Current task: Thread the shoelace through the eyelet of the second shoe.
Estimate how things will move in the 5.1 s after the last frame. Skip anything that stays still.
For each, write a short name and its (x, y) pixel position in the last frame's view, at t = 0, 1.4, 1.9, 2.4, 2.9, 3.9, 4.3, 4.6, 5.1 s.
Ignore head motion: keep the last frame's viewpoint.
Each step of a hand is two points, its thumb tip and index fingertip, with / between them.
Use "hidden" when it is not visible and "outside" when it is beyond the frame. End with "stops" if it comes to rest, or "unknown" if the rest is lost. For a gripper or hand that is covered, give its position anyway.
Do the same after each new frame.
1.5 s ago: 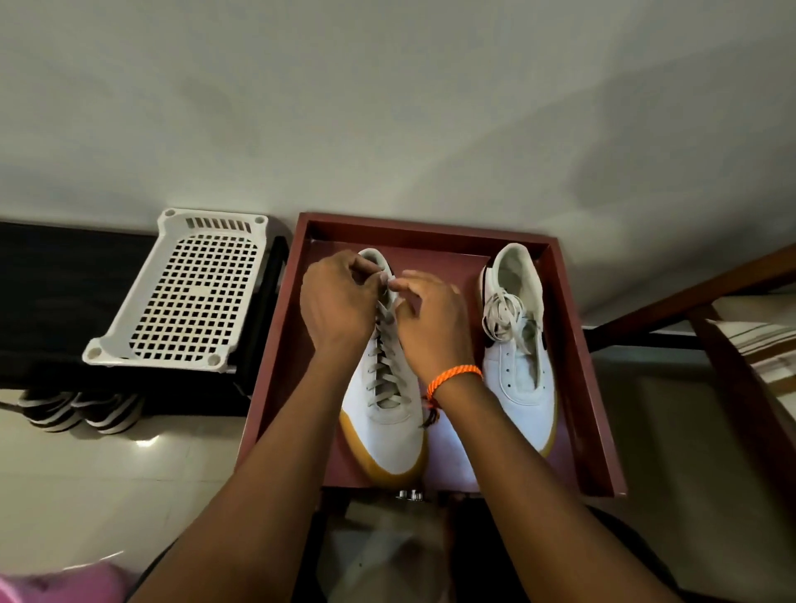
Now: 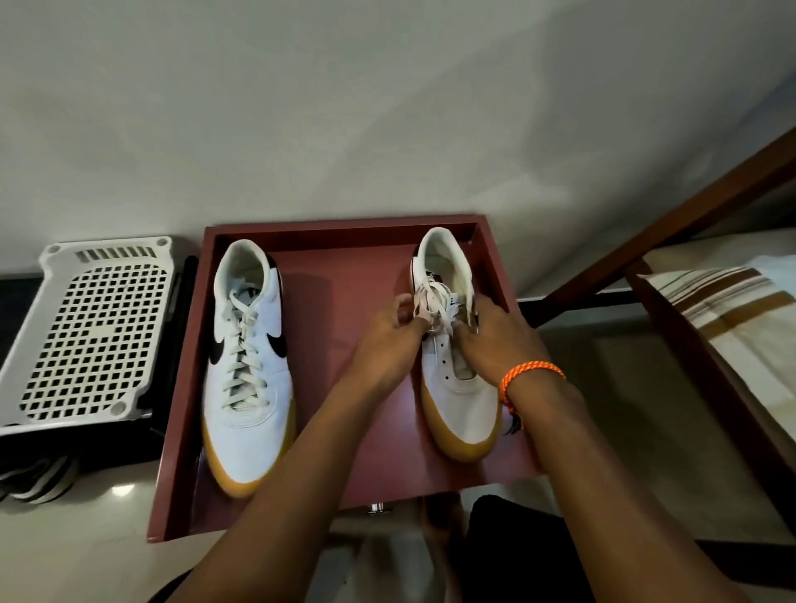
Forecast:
white sneaker with gum sole: (453, 346) (391, 334) (391, 334) (391, 334) (391, 334) (390, 335) (378, 325) stops
white shoelace: (437, 306) (410, 296) (379, 338) (449, 323) (437, 313) (429, 352) (460, 329) stops
left hand: (435, 315)/(432, 300) (323, 264)/(351, 279) (340, 271)/(360, 294) (345, 265)/(372, 264) (341, 279)/(356, 282) (391, 364)/(388, 341) (370, 361)/(372, 326) (370, 368)/(375, 326) (367, 367)/(376, 324)
right hand: (456, 315)/(464, 307) (428, 264)/(410, 261) (421, 295)/(400, 288) (344, 306)/(337, 299) (484, 273)/(470, 276) (404, 333)/(399, 339) (391, 336)/(384, 348) (386, 341)/(378, 352) (384, 346)/(375, 357)

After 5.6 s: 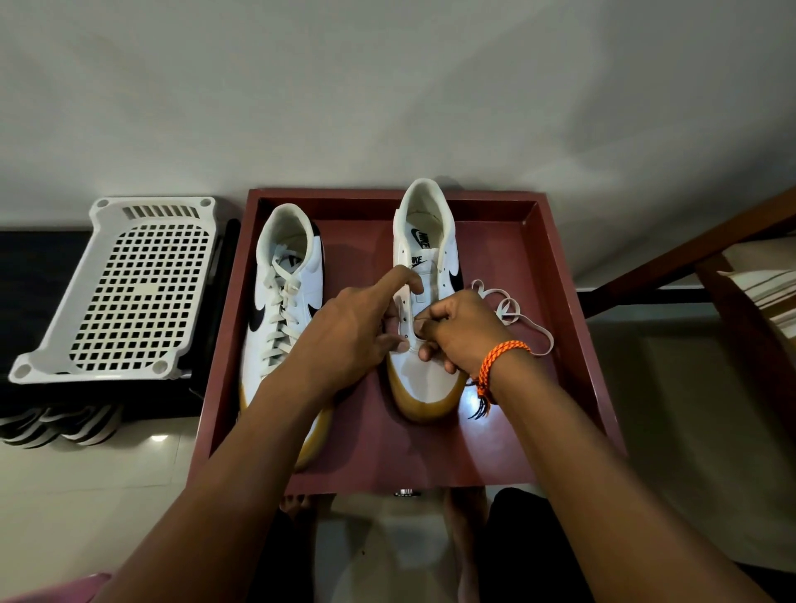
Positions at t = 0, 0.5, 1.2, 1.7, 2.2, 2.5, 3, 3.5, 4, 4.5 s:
white shoelace: (509, 312) (509, 315) (508, 317) (509, 312) (419, 295) (416, 333) (401, 314) (388, 338) (382, 321) (475, 288)
left hand: (405, 347)/(420, 292) (409, 347)/(395, 336) (400, 353)/(392, 337) (412, 337)/(398, 340) (378, 258)/(384, 264) (382, 277)/(386, 299) (396, 264)/(401, 288) (396, 292)/(386, 311) (376, 276)/(379, 279) (419, 325)/(438, 293)
right hand: (427, 326)/(418, 339) (430, 330)/(416, 342) (431, 329)/(423, 346) (422, 331)/(409, 284) (427, 335)/(414, 279) (426, 335)/(413, 278) (427, 335)/(413, 282) (428, 333)/(411, 282) (436, 318)/(438, 328) (508, 248)/(520, 260)

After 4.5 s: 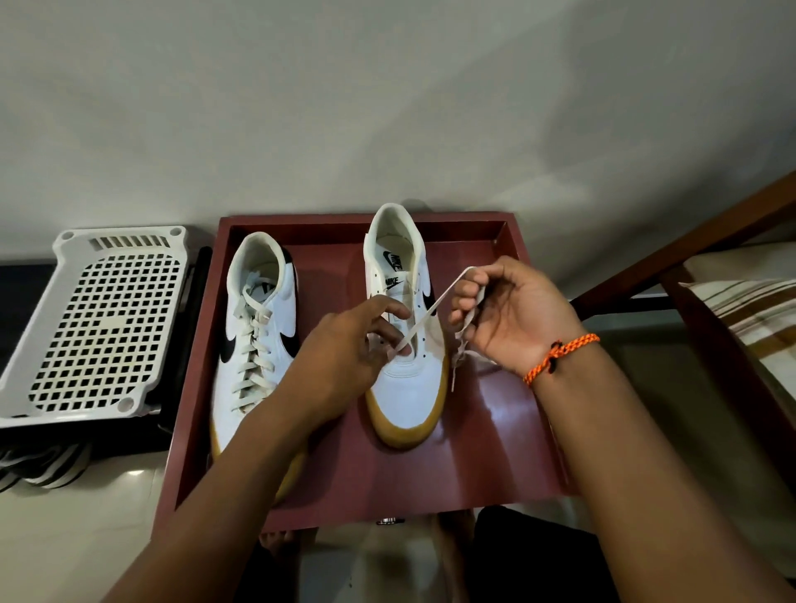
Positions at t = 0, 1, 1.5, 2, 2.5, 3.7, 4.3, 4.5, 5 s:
white shoelace: (445, 311) (407, 327) (383, 320) (394, 333) (385, 304) (393, 323) (317, 334) (312, 330) (313, 327)
left hand: (393, 349)/(410, 317) (377, 291)/(383, 308) (355, 284)/(358, 306) (393, 288)/(408, 276) (310, 290)/(327, 268) (380, 290)/(398, 283) (408, 315)/(421, 326) (408, 329)/(407, 336) (401, 339)/(402, 344)
right hand: (476, 271)/(487, 282) (445, 281)/(424, 280) (413, 296)/(404, 322) (399, 300)/(406, 338) (451, 285)/(450, 303) (443, 316)/(444, 347) (426, 330)/(428, 326) (422, 335)/(418, 331) (443, 342)/(428, 316)

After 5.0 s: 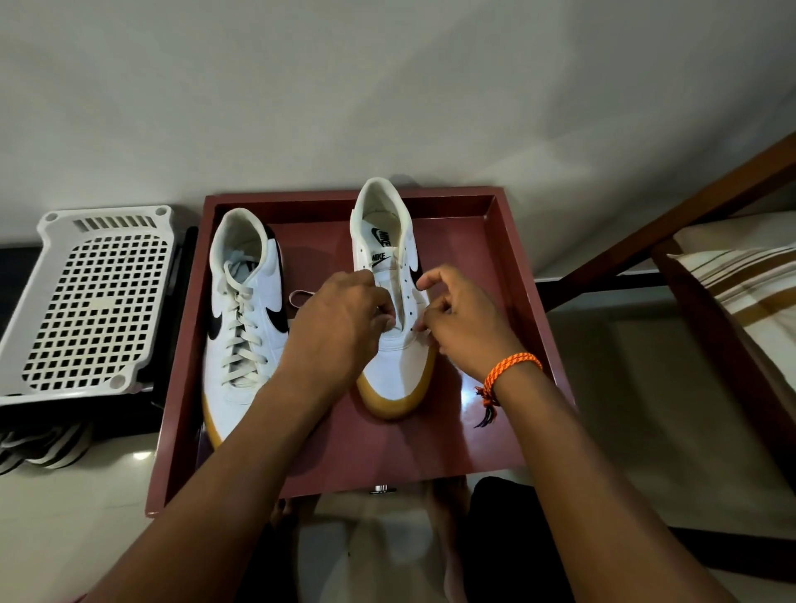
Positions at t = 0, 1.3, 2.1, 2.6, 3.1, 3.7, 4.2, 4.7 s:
white shoelace: (301, 302) (307, 324) (308, 320) (406, 318) (387, 328) (397, 316) (411, 302) (431, 319)
left hand: (389, 313)/(390, 318) (402, 314)/(399, 313) (405, 330)/(409, 318) (419, 344)/(405, 314) (419, 345)/(386, 296) (415, 347)/(391, 295) (418, 345)/(393, 292) (399, 338)/(353, 330)
right hand: (431, 315)/(415, 290) (413, 349)/(414, 298) (422, 322)/(430, 324) (420, 281)/(411, 289) (400, 326)/(409, 343) (416, 290)/(443, 321) (418, 259)/(430, 287) (456, 316)/(471, 326)

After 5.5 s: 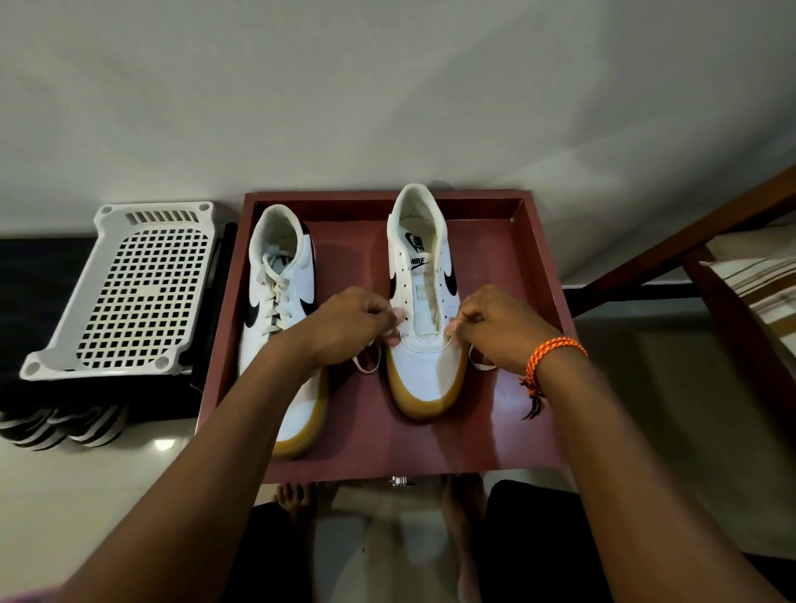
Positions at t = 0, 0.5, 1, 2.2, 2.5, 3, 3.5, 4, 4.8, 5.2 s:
white shoelace: (429, 344) (518, 391) hidden hidden hidden hidden (451, 417) (464, 378) (445, 369) (518, 319)
left hand: (401, 312)/(391, 342) (418, 270)/(443, 319) unknown
right hand: (457, 331)/(459, 348) (502, 287)/(495, 324) unknown

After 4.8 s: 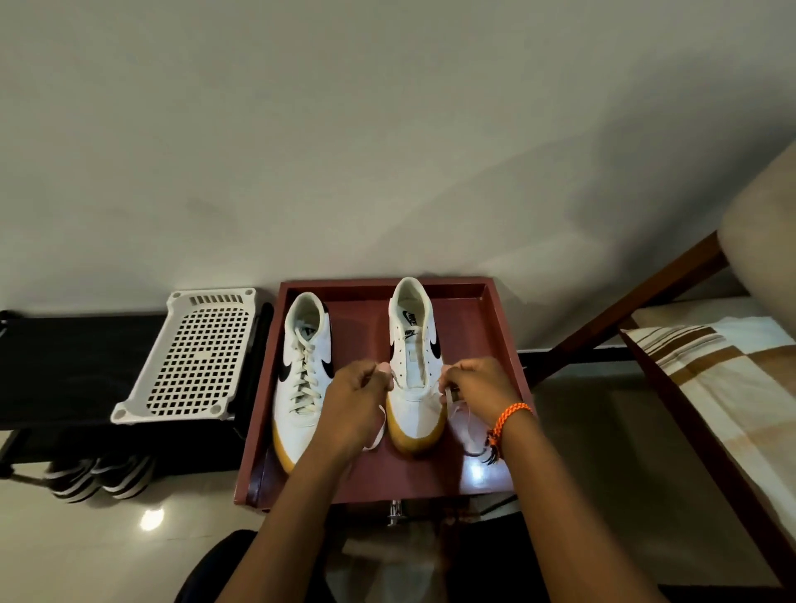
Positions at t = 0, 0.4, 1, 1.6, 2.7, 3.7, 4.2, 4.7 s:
white shoelace: (423, 404) (440, 359) (482, 292) (581, 169) (561, 154) (568, 66) (442, 364) (409, 398)
left hand: (383, 364)/(389, 392) (407, 287)/(428, 303) outside unknown
right hand: (450, 384)/(446, 396) (464, 301)/(460, 326) outside/(515, 49) unknown

